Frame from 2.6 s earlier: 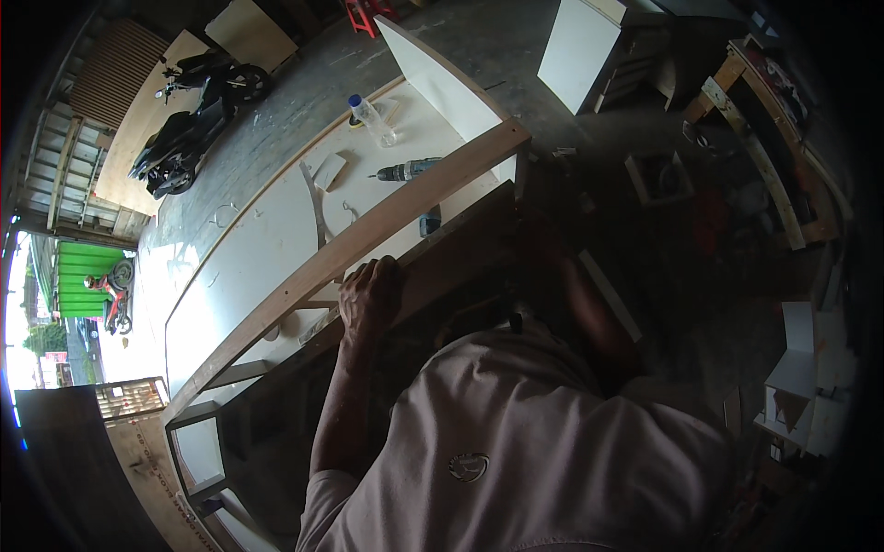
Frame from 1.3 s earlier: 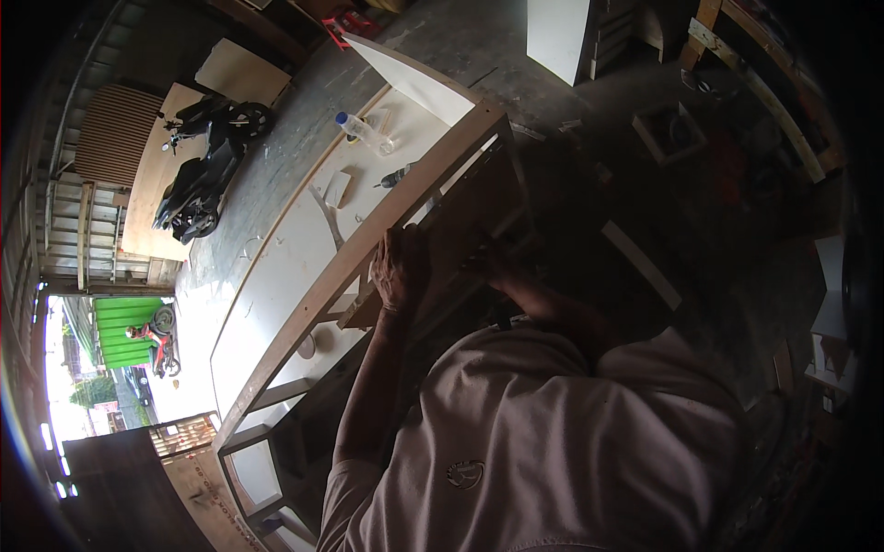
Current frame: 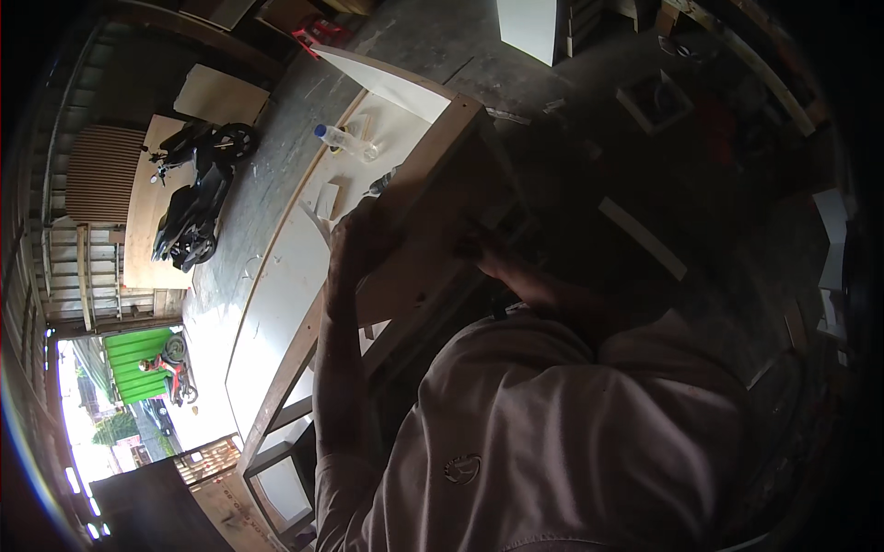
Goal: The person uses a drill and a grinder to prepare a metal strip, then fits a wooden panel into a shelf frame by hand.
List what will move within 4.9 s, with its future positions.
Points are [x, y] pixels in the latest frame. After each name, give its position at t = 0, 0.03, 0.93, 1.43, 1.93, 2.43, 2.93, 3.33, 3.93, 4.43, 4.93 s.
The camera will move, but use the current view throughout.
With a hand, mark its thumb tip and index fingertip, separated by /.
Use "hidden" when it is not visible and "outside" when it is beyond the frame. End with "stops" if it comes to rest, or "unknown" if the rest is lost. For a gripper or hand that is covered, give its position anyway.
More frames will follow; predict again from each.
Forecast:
brown plywood panel: [431, 237] [433, 236] [418, 246] [403, 223] [406, 220] [404, 215] [401, 216] [401, 213] [407, 208] [402, 207] [396, 206]
left hand: [398, 234]/[381, 207] [399, 233]/[382, 207] [387, 223]/[381, 203] [367, 224]/[371, 199] [369, 226]/[369, 200] [365, 222]/[364, 186] [365, 223]/[363, 185] [349, 214]/[345, 184] [355, 218]/[345, 178] [348, 208]/[332, 175] [354, 211]/[344, 178]
right hand: [468, 222]/[457, 218] [468, 222]/[457, 218] [439, 251]/[433, 244] [412, 273]/[420, 260] [411, 276]/[425, 260] [417, 270]/[424, 258] [423, 265]/[422, 265] [423, 261]/[430, 253] [426, 260]/[427, 256] [416, 281]/[414, 278] [407, 275]/[405, 275]

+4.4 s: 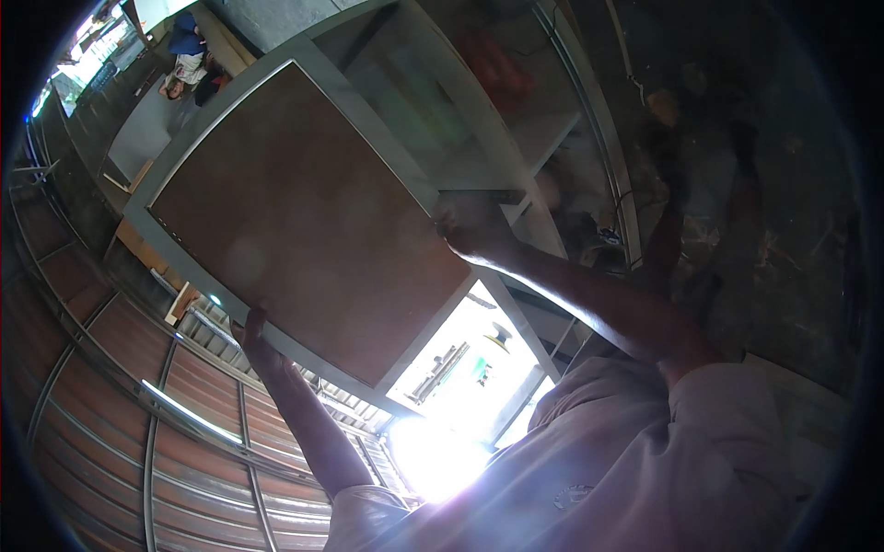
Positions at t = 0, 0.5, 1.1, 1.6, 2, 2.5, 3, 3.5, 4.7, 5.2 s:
brown plywood panel: [307, 221] [304, 227] [321, 235] [320, 240] [318, 236] [325, 228] [332, 221] [337, 213] [330, 200] [324, 224]
left hand: [263, 305]/[251, 288] [261, 307]/[250, 284] [265, 296]/[248, 269] [264, 298]/[250, 274] [260, 295]/[247, 272] [269, 297]/[258, 276] [279, 293]/[266, 266] [279, 288]/[267, 268] [284, 285]/[270, 264] [281, 301]/[258, 286]
right hand: [445, 221]/[442, 220] [442, 218]/[445, 219] [451, 225]/[455, 224] [452, 225]/[447, 223] [453, 219]/[447, 220] [457, 225]/[453, 222] [446, 218]/[450, 206] [420, 182]/[423, 176] [416, 172]/[418, 167] [402, 186]/[405, 181]

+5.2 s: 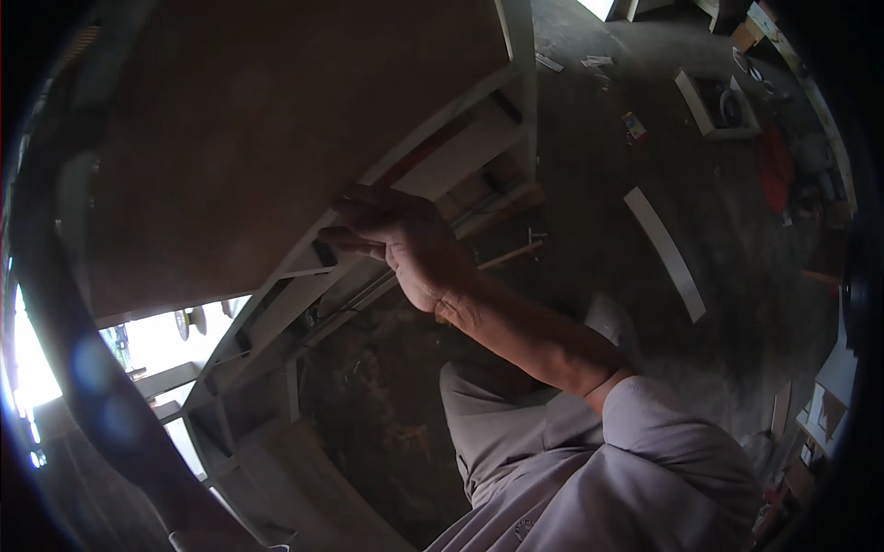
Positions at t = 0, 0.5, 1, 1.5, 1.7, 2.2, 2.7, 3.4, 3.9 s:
brown plywood panel: [269, 124] [253, 183] [314, 168] [354, 122] [353, 126] [236, 153] [239, 131] [241, 115] [243, 124]
left hand: [131, 115]/[141, 40] [88, 148]/[45, 129] [213, 265]/[188, 261] [234, 248]/[220, 244] [229, 256]/[223, 254] [254, 274]/[249, 279] [246, 269]/[252, 267] stops
right hand: [352, 218]/[340, 192] [357, 215]/[338, 202] [364, 168]/[364, 159] [359, 135]/[364, 125] [363, 143]/[367, 131] [354, 200]/[361, 191] [362, 193]/[353, 183] [389, 162]/[371, 149] [479, 29]/outside

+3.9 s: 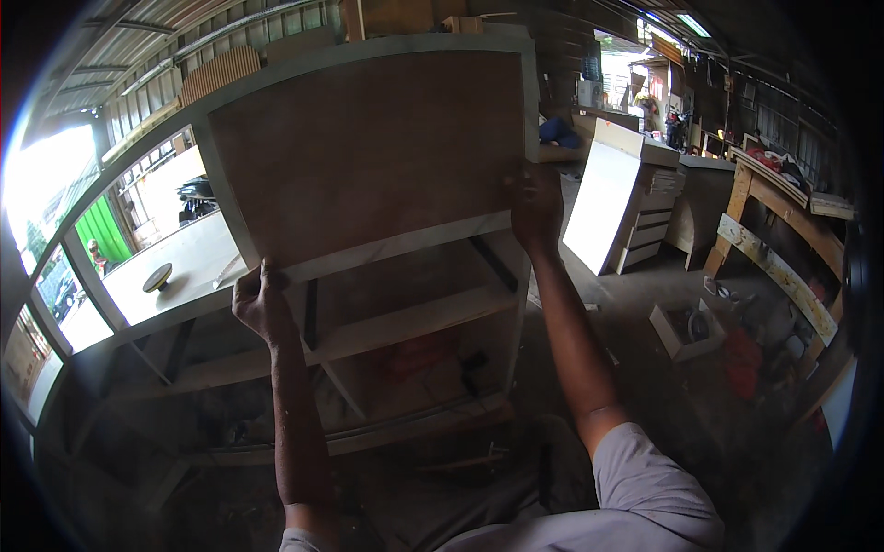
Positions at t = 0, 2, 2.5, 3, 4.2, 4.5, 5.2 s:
brown plywood panel: [373, 152] [372, 148] [439, 194] [317, 249] [487, 205] [388, 213] [387, 154]
left hand: [266, 261]/[269, 266] [267, 263]/[267, 270] [250, 252]/[248, 256] [245, 272]/[241, 263] [246, 267]/[250, 259] [255, 269]/[253, 269] [270, 268]/[267, 277]
right hand: [509, 179]/[521, 161] [527, 178]/[528, 160] [536, 174]/[526, 160] [530, 185]/[521, 162] unknown

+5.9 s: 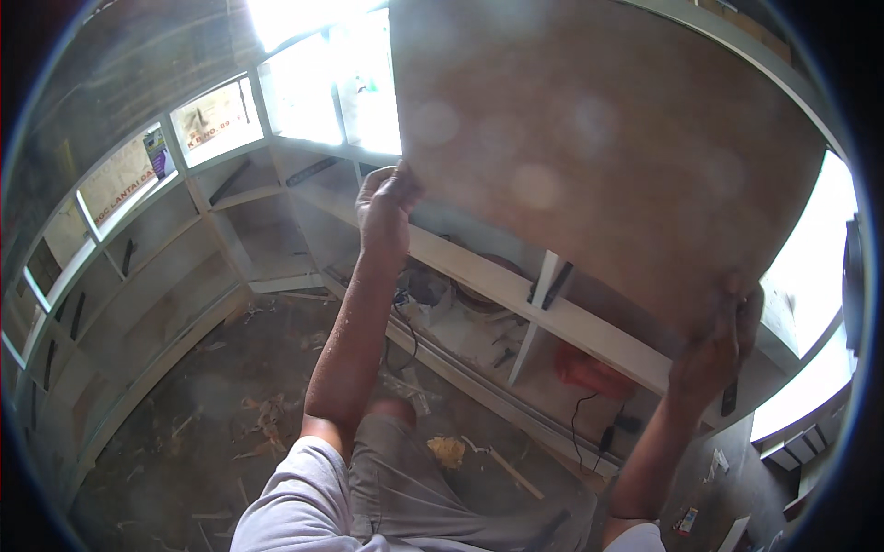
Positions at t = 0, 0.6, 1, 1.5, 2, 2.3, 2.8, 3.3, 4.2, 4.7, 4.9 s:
brown plywood panel: [608, 138] [455, 86] [447, 78] [449, 77] [451, 77] [447, 75] [448, 79] [460, 100] [455, 111] [451, 106] [450, 81]
left hand: [403, 164]/[404, 167] [355, 133]/[359, 131] [358, 133]/[364, 132] [359, 133]/[364, 132] [355, 132]/[358, 130] [355, 130]/[356, 128] [354, 128]/[358, 130] [363, 126]/[364, 126] [356, 124]/[354, 125] [351, 131]/[352, 130] [357, 129]/[356, 134]
right hand: [738, 283]/[734, 266] [565, 152]/[589, 155] [585, 144]/[595, 143] [583, 135]/[612, 150] [576, 135]/[606, 139] [572, 132]/[601, 134] [573, 132]/[602, 133] [582, 127]/[614, 130] [574, 125]/[601, 131] [584, 113]/[609, 122] [594, 115]/[620, 133]

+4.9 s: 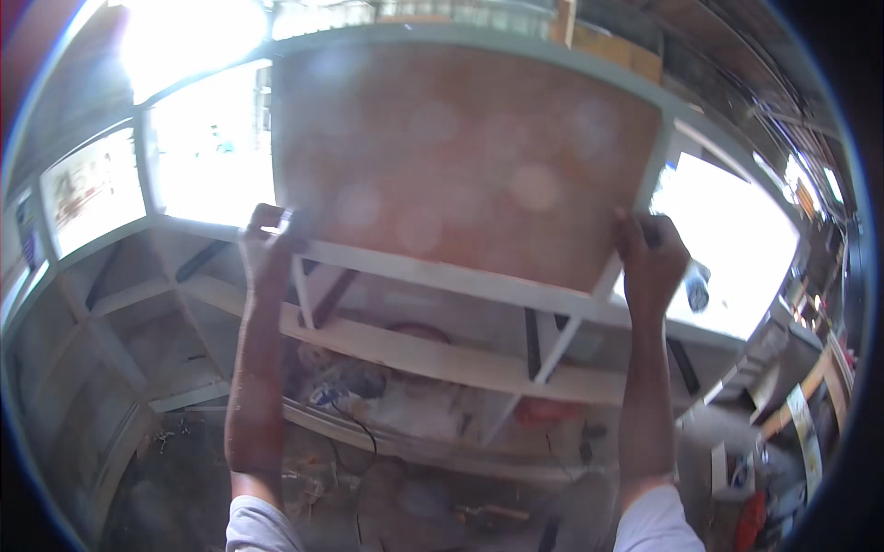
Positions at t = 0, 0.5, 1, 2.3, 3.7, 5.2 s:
left hand: [298, 212]/[294, 219] [299, 207]/[295, 219] [290, 203]/[291, 223] [279, 204]/[282, 222] [281, 212]/[281, 226] [298, 229]/[289, 222]
right hand: [623, 213]/[635, 226] [620, 215]/[629, 230] [625, 212]/[628, 228] [621, 215]/[624, 226] [613, 217]/[616, 222] [607, 244]/[621, 235]

